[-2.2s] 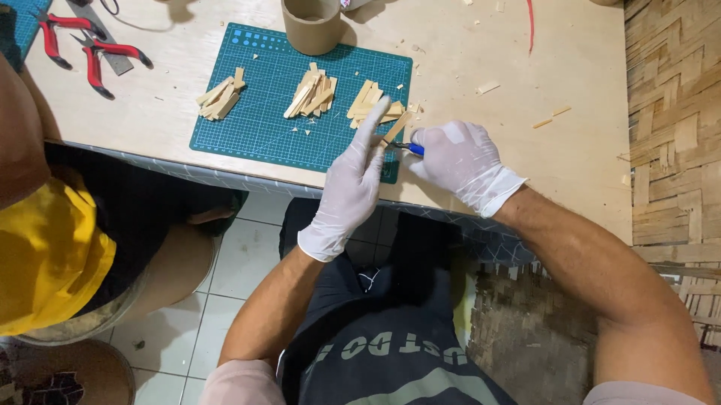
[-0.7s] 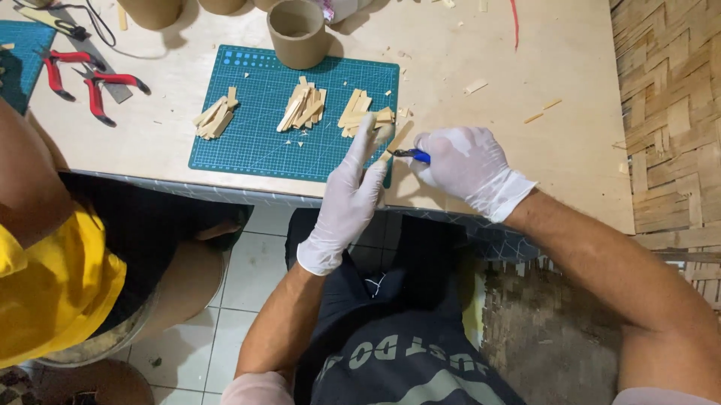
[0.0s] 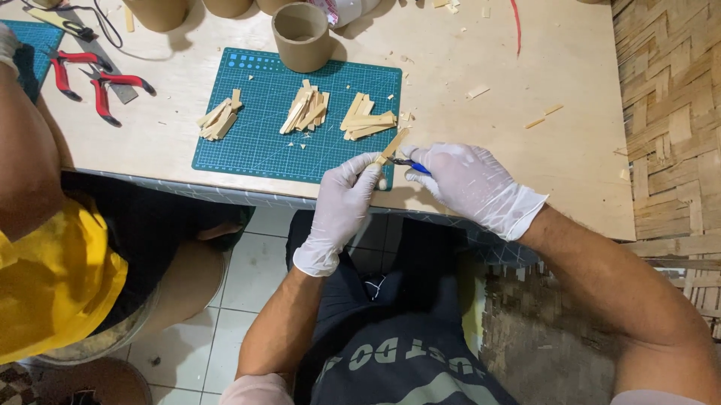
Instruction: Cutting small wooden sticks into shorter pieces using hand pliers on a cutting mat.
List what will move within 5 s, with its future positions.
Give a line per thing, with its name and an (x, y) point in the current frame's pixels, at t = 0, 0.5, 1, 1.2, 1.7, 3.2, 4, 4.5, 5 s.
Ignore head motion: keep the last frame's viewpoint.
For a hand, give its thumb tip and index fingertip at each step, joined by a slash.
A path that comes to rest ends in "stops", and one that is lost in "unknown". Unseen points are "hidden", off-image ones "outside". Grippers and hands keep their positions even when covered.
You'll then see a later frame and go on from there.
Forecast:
blue-handled cutting pliers: (412, 164) (411, 166) (413, 165) (414, 165) (416, 164) (429, 171) (418, 169) stops
left hand: (378, 164)/(388, 154) (380, 165)/(388, 155) (382, 165)/(391, 156) (385, 167)/(394, 163) (383, 161)/(409, 139) (384, 157)/(396, 152) (377, 158)/(378, 140) stops
right hand: (413, 177)/(410, 164) (410, 173)/(417, 170) (407, 176)/(420, 167) (410, 174)/(423, 166) (416, 176)/(431, 167) (427, 179)/(423, 175) (412, 176)/(412, 176) (409, 173)/(410, 173) (410, 173)/(415, 175)

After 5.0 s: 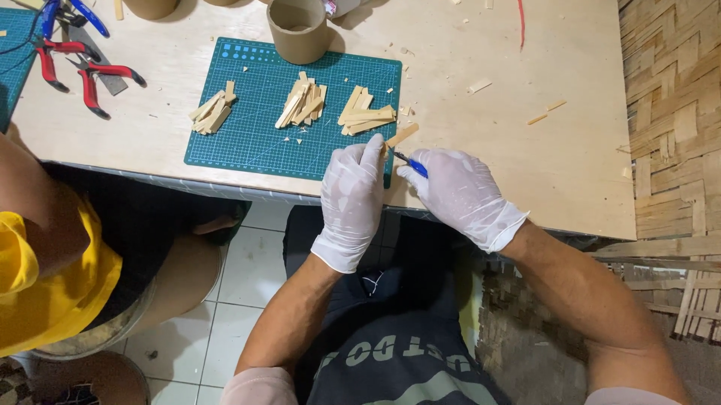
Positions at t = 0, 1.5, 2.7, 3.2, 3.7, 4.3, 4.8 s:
blue-handled cutting pliers: (413, 164) (411, 148) (421, 165) (417, 163) (414, 166) stops
left hand: (374, 152)/(377, 133) (382, 155)/(387, 140) (385, 164)/(394, 155) (379, 160)/(388, 145) (371, 163)/(385, 148) stops
right hand: (408, 171)/(414, 172) (414, 161)/(426, 151) (391, 173)/(414, 202) (394, 161)/(416, 180) (389, 166)/(411, 184) (396, 169)/(402, 166) (397, 173)/(407, 171)

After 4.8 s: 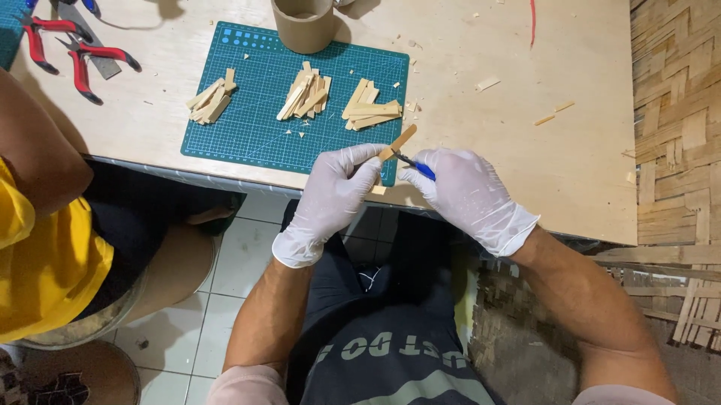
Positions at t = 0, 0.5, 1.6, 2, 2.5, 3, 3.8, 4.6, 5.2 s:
flat wooden craft stick: (398, 143) (403, 142) (414, 134) (406, 131) (412, 135) (414, 135) (421, 130) (417, 136) (410, 144)
left hand: (379, 162)/(393, 149) (381, 162)/(395, 159) (391, 151)/(401, 146) (384, 150)/(385, 128) (385, 155)/(393, 135) (389, 155)/(397, 138) (399, 149)/(402, 137) (393, 153)/(398, 145) (404, 157)/(406, 162)
right hand: (403, 171)/(412, 169) (398, 165)/(426, 180) (416, 169)/(418, 149) (408, 172)/(412, 165) (413, 168)/(422, 180) (408, 163)/(430, 179) (416, 160)/(433, 168) (409, 162)/(420, 170) (398, 164)/(422, 195)

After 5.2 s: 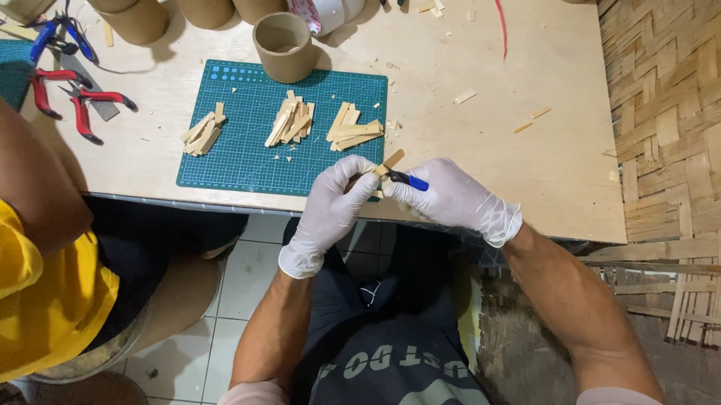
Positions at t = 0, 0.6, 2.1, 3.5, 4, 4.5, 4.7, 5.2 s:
blue-handled cutting pliers: (411, 180) (388, 161) (404, 183) (411, 191) (404, 181) (413, 178) (410, 180) (409, 182)
flat wooden craft stick: (390, 162) (382, 148) (380, 151) (388, 161) (387, 153) (377, 141) (380, 141) (387, 152)
left hand: (385, 174)/(388, 178) (362, 162)/(374, 160) (366, 164)/(374, 165) (376, 175)/(376, 180) (375, 169)/(372, 178) (361, 161)/(364, 164) (363, 160)/(360, 159) (366, 164)/(363, 160)
right hand: (380, 181)/(406, 209) (407, 167)/(412, 167) (379, 189)/(382, 180) (387, 191)/(412, 206) (384, 181)/(408, 191) (396, 186)/(396, 182) (391, 187)/(393, 182) (390, 188)/(394, 183)

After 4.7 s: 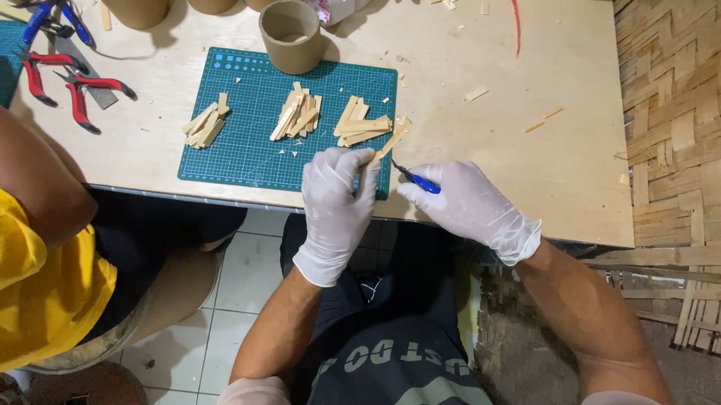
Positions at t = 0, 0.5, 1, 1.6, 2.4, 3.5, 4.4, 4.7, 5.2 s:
blue-handled cutting pliers: (420, 180) (418, 182) (415, 180) (414, 181) (413, 179) (426, 166) (412, 165) (423, 149) (512, 66)
flat wooden craft stick: (392, 141) (398, 152) (391, 152) (393, 154) (393, 153) (393, 158) (379, 168) (366, 152) hidden
left hand: (373, 159)/(371, 158) (377, 163)/(374, 160) (376, 168)/(369, 155) (377, 170)/(369, 157) (376, 171)/(370, 158) (365, 173)/(356, 135) (387, 188)/(399, 133) (385, 166)/(383, 130) (351, 128)/(355, 124)
right hand: (400, 187)/(402, 181) (400, 189)/(402, 183) (397, 184)/(399, 177) (396, 185)/(401, 188) (393, 183)/(399, 184) (403, 175)/(427, 179) (414, 173)/(422, 162) (411, 162)/(415, 143) (496, 79)/(504, 63)

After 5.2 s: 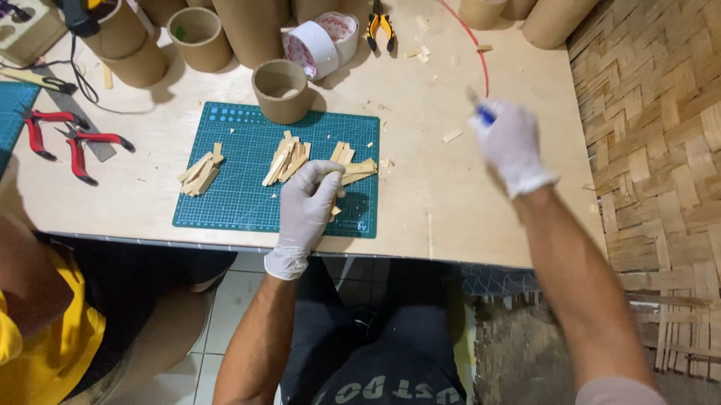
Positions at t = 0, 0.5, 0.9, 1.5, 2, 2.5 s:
blue-handled cutting pliers: (482, 111) (484, 46) (476, 37) (195, 141) (422, 91) (468, 91)
flat wooden craft stick: hidden hidden hidden (278, 272) (310, 182) (358, 155)
short wooden stick piece: (484, 48) (394, 93) (324, 127) (223, 176) stops
left hand: (338, 173)/(341, 169) (311, 168)/(322, 159) (326, 176)/(339, 168) (236, 254)/(299, 247) (315, 186)/(323, 176) (359, 168)/(355, 137)
right hand: (469, 123)/(474, 109) (475, 50)/(477, 43) (463, 38)/(465, 31) (193, 157)/(175, 150) (409, 78)/(401, 78) (459, 76)/(449, 79)

